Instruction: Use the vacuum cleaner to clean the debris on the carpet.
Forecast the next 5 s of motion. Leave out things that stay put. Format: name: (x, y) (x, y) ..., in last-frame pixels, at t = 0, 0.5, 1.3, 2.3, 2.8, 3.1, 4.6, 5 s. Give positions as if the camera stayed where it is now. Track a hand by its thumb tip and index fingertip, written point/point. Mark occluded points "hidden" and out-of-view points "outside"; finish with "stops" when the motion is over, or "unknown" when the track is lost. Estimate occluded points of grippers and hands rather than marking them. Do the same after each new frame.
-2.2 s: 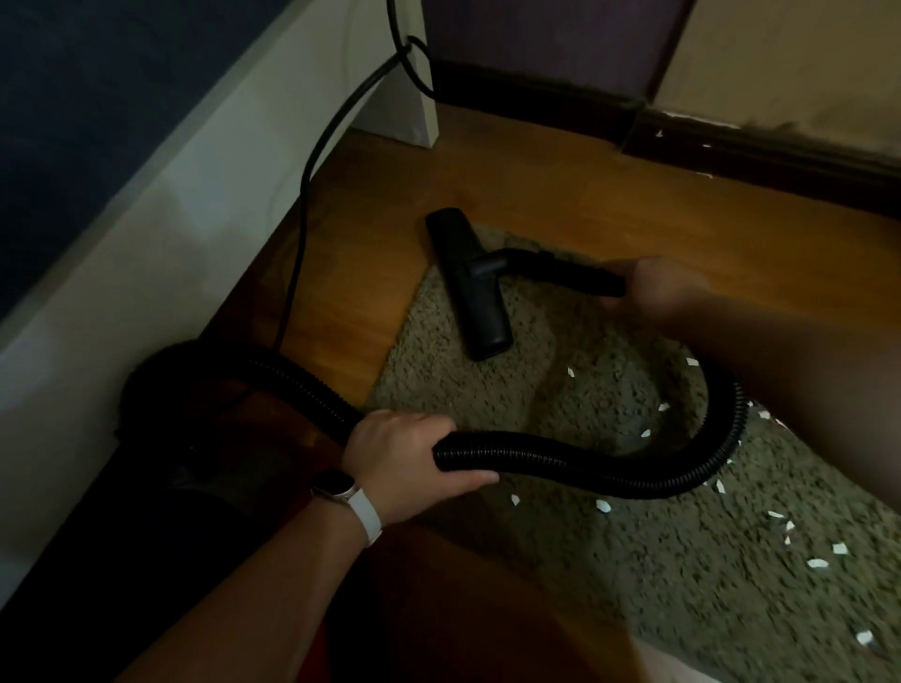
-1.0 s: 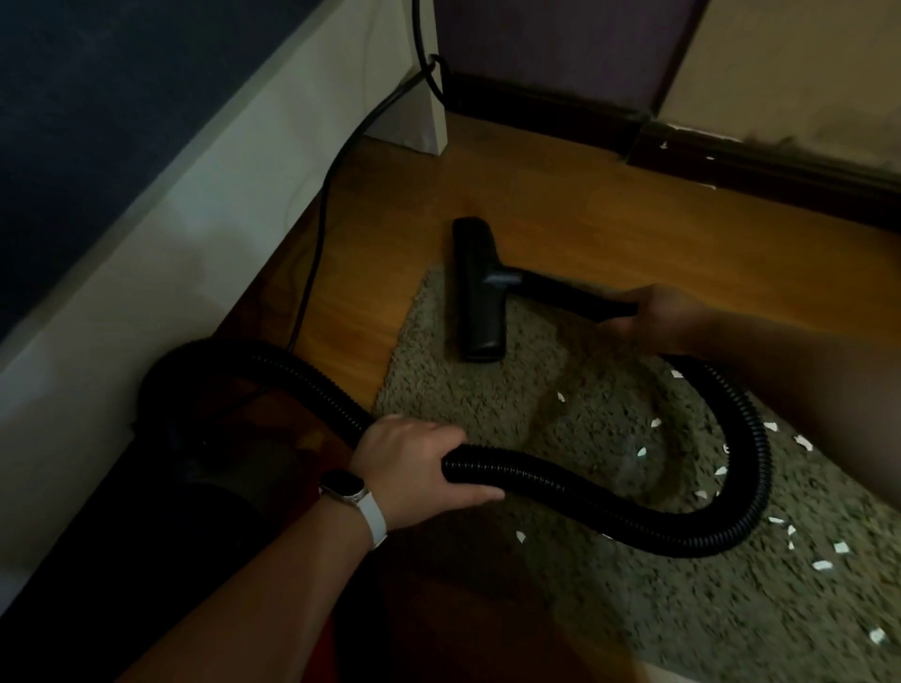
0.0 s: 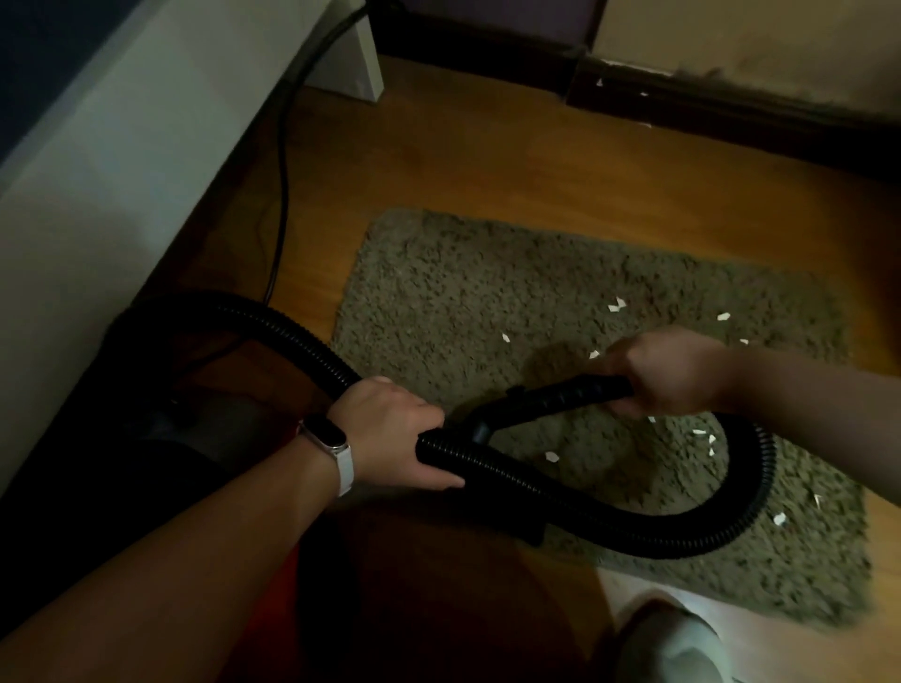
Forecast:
black vacuum hose with floor nozzle: (483, 421) (484, 390) (497, 411) (618, 365) (625, 400) (652, 391) (712, 355) (740, 358)
left hand: (465, 473)/(426, 433) (466, 492)/(425, 448) (473, 507)/(431, 464) (520, 463)/(476, 419) (551, 499)/(503, 447) (582, 494)/(526, 445) (619, 536)/(602, 492) (673, 516)/(616, 472)
right hand: (609, 407)/(587, 390) (627, 377)/(599, 348) (635, 393)/(604, 366) (778, 446)/(776, 426) (761, 453)/(746, 422) (783, 453)/(771, 407) (835, 454)/(834, 439) (863, 457)/(858, 437)

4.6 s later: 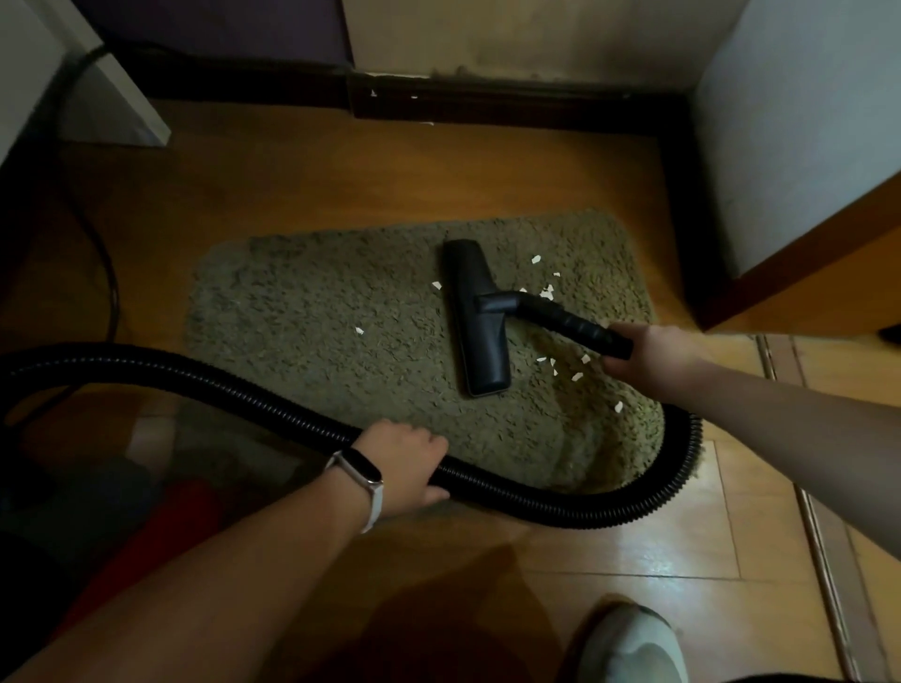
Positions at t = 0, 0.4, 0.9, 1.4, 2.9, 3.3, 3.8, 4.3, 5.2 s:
black vacuum hose with floor nozzle: (493, 303) (507, 298) (586, 270) (507, 307) (576, 263) (488, 277) (517, 279) (499, 278) (500, 274)
left hand: (455, 482)/(437, 449) (476, 447)/(433, 426) (480, 414)/(434, 402) (481, 439)/(438, 416) (491, 435)/(447, 413) (473, 450)/(431, 428) (475, 449)/(434, 424) (466, 457)/(425, 432) (465, 471)/(422, 452)
right hand: (604, 356)/(605, 345) (622, 351)/(618, 337) (673, 352)/(676, 346) (612, 369)/(614, 358) (676, 331)/(681, 313) (596, 320)/(596, 282) (623, 323)/(632, 308) (591, 330)/(609, 336) (579, 344)/(595, 342)

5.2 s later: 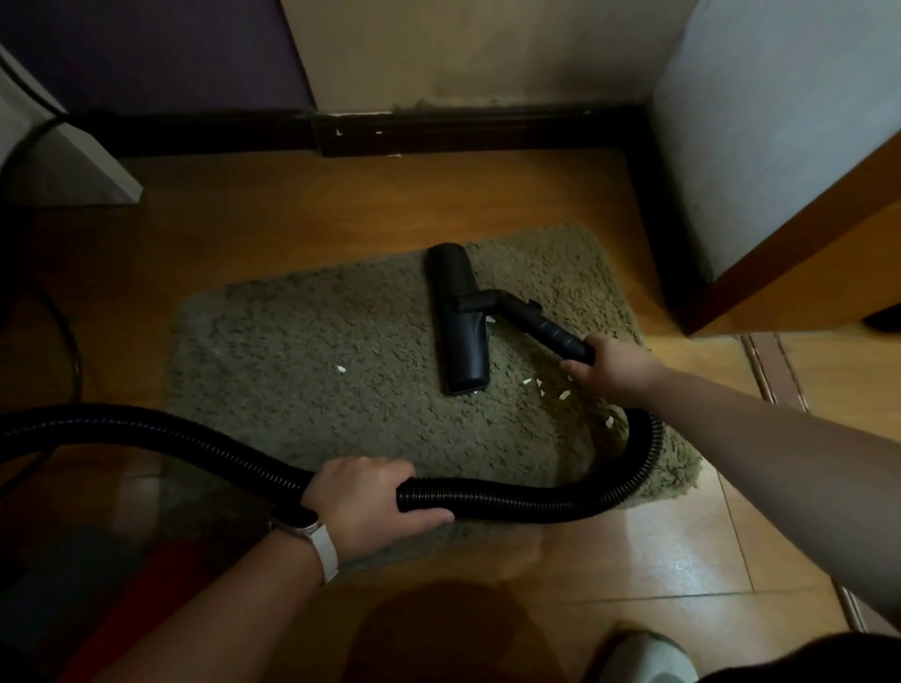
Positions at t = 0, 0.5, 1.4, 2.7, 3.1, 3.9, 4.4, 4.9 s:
black vacuum hose with floor nozzle: (474, 301) (474, 314) (484, 316) (504, 331) (396, 325) (387, 321) (318, 364) (373, 332)
left hand: (453, 510)/(410, 492) (451, 512)/(417, 481) (457, 496)/(421, 466) (458, 505)/(420, 478) (418, 515)/(383, 490) (414, 521)/(372, 500) (407, 542)/(369, 512) (407, 527)/(363, 505)
right hand: (563, 362)/(579, 359) (577, 372)/(582, 360) (590, 365)/(594, 330) (614, 394)/(617, 356) (513, 359)/(515, 317) (504, 353)/(505, 317) (438, 374)/(432, 344) (492, 355)/(490, 316)

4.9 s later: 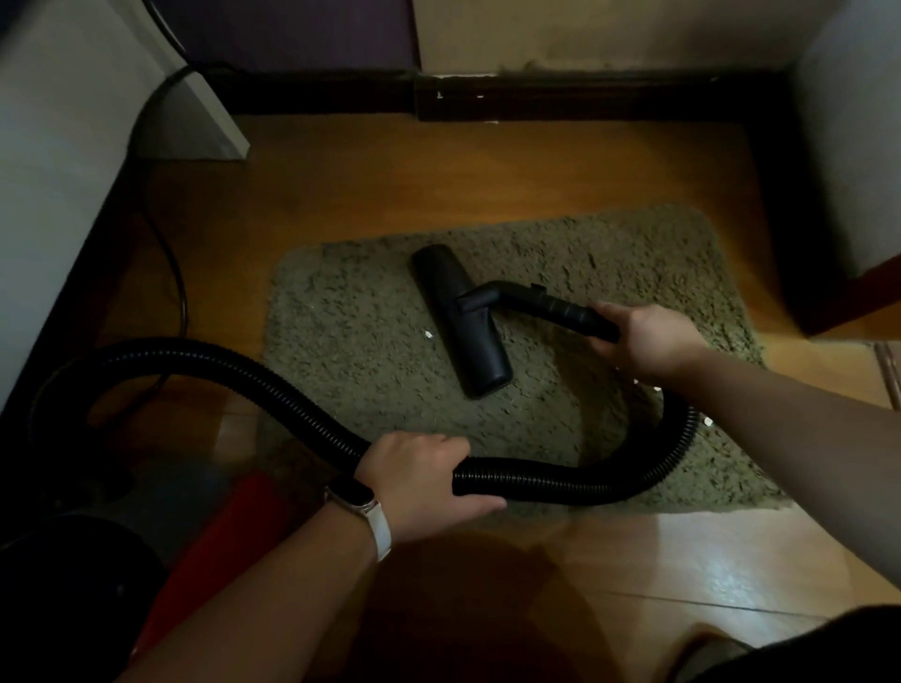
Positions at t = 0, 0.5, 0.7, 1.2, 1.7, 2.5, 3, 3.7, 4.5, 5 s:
black vacuum hose with floor nozzle: (476, 299) (413, 321) (415, 322) (460, 292) (476, 283) (644, 322) (762, 372) (730, 362) (722, 339) (812, 408)
left hand: (504, 495)/(459, 467) (496, 504)/(453, 474) (494, 500)/(453, 472) (506, 483)/(462, 458) (508, 485)/(466, 456) (577, 490)/(532, 451) (608, 509)/(564, 468) (601, 498)/(549, 461) (596, 501)/(549, 467) (619, 525)/(570, 484)
right hand: (591, 335)/(591, 295) (531, 339)/(526, 313) (531, 340)/(525, 310) (578, 309)/(572, 269) (592, 311)/(591, 271) (771, 412)/(776, 366) (863, 507)/(873, 472) (834, 487)/(849, 447) (827, 463)/(847, 419) (896, 565)/outside

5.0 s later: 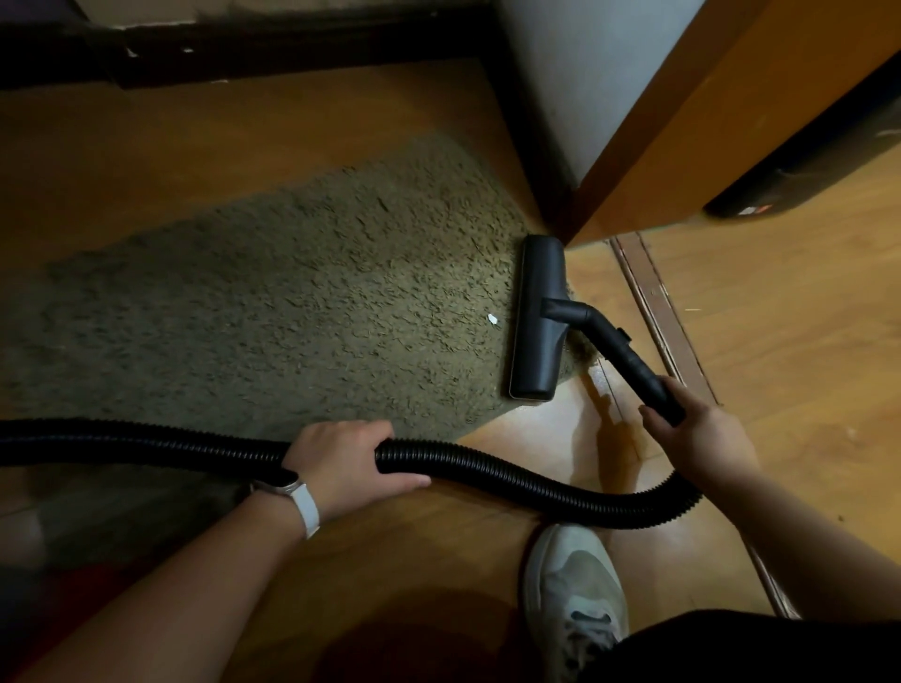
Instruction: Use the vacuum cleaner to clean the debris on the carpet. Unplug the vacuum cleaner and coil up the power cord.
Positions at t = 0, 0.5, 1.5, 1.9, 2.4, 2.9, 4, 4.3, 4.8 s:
black vacuum hose with floor nozzle: (560, 310) (477, 308) (469, 306) (554, 274) (356, 351) (329, 371) (340, 403) stops
left hand: (431, 472)/(387, 451) (421, 470)/(380, 443) (415, 473)/(372, 447) (418, 473)/(373, 448) (367, 509)/(323, 481) (351, 562)/(313, 526) outside outside outside
right hand: (643, 412)/(652, 379) (582, 379)/(587, 339) (578, 377)/(582, 336) (629, 376)/(639, 349) (488, 384)/(478, 340) (458, 401)/(456, 381) outside outside outside

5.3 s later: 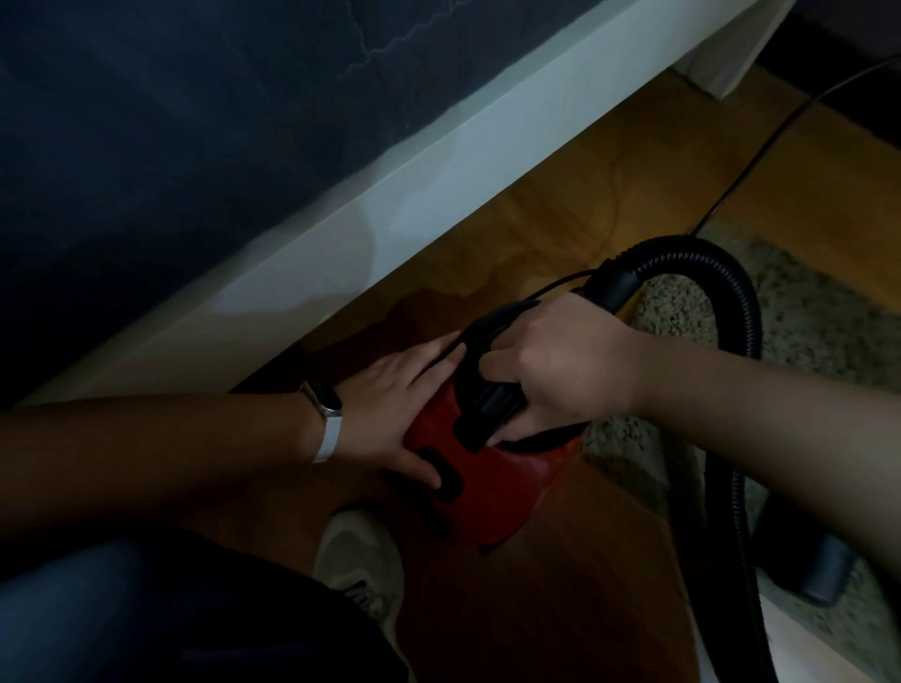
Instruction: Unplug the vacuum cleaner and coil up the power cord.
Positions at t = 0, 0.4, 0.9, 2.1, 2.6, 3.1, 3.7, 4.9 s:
black power cord with plug: (781, 130) (781, 130) (781, 130) (781, 130) (781, 130) outside outside (549, 349)
left hand: (447, 482)/(467, 339) (456, 425)/(483, 333) (499, 217)/(502, 139) unknown
right hand: (482, 438)/(504, 387) (508, 413)/(502, 352) (671, 203)/(652, 171) unknown

